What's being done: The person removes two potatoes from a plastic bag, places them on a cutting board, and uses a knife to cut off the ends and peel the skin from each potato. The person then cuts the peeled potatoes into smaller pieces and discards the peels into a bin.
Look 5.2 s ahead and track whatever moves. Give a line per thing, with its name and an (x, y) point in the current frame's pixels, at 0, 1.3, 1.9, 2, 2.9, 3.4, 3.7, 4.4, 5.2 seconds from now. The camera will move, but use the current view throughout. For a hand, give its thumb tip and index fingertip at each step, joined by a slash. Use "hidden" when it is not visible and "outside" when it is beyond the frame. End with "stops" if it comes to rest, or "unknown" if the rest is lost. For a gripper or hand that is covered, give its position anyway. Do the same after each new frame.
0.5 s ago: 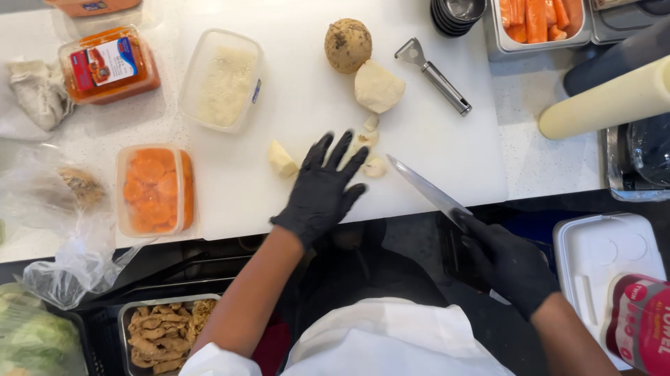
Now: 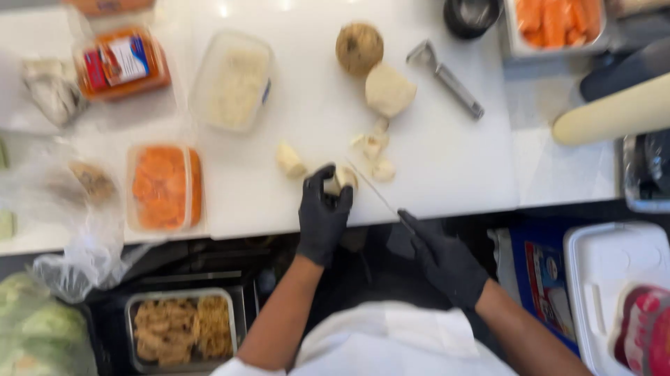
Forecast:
kitchen knife: (390, 207) (377, 201) (388, 193) (383, 197) (379, 171) (393, 204) (394, 205) (389, 183) (465, 207)
peeled potato wedge: (341, 181) (349, 175) (336, 180) (337, 180) (344, 182) (348, 172) (349, 171) (342, 193) (311, 162)
left hand: (350, 192)/(333, 171) (357, 182)/(339, 165) (337, 190)/(327, 169) (339, 194)/(328, 177) (341, 194)/(333, 157) (364, 180)/(341, 162) (359, 178)/(349, 161) (348, 202)/(336, 177) (409, 163)/(401, 127)
right hand: (416, 242)/(403, 210) (397, 239)/(389, 202) (411, 232)/(402, 201) (409, 237)/(396, 206) (402, 211)/(395, 182) (417, 240)/(406, 212) (422, 248)/(414, 220) (414, 226)/(406, 193) (483, 244)/(482, 216)

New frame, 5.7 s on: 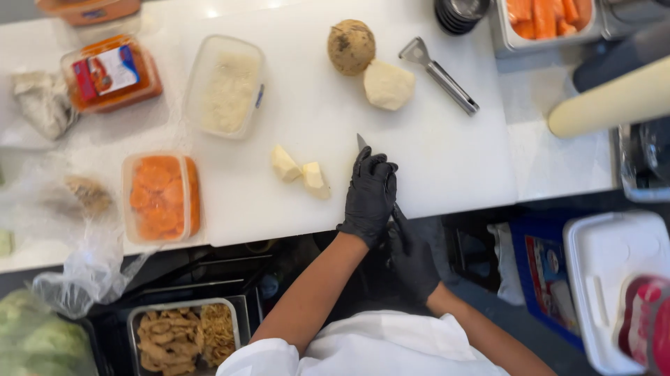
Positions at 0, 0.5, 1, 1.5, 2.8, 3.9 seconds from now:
kitchen knife: (385, 193) (256, 256) outside outside (429, 141) (411, 108)
peeled potato wedge: (313, 175) (313, 175) hidden hidden (390, 127) (377, 141)
left hand: (392, 178)/(393, 168) (242, 257)/(235, 249) outside outside (394, 128)/(377, 106) (361, 133)/(354, 110)
right hand: (390, 234)/(392, 209) (309, 290)/(288, 259) outside outside (459, 187)/(445, 146) (434, 142)/(423, 111)

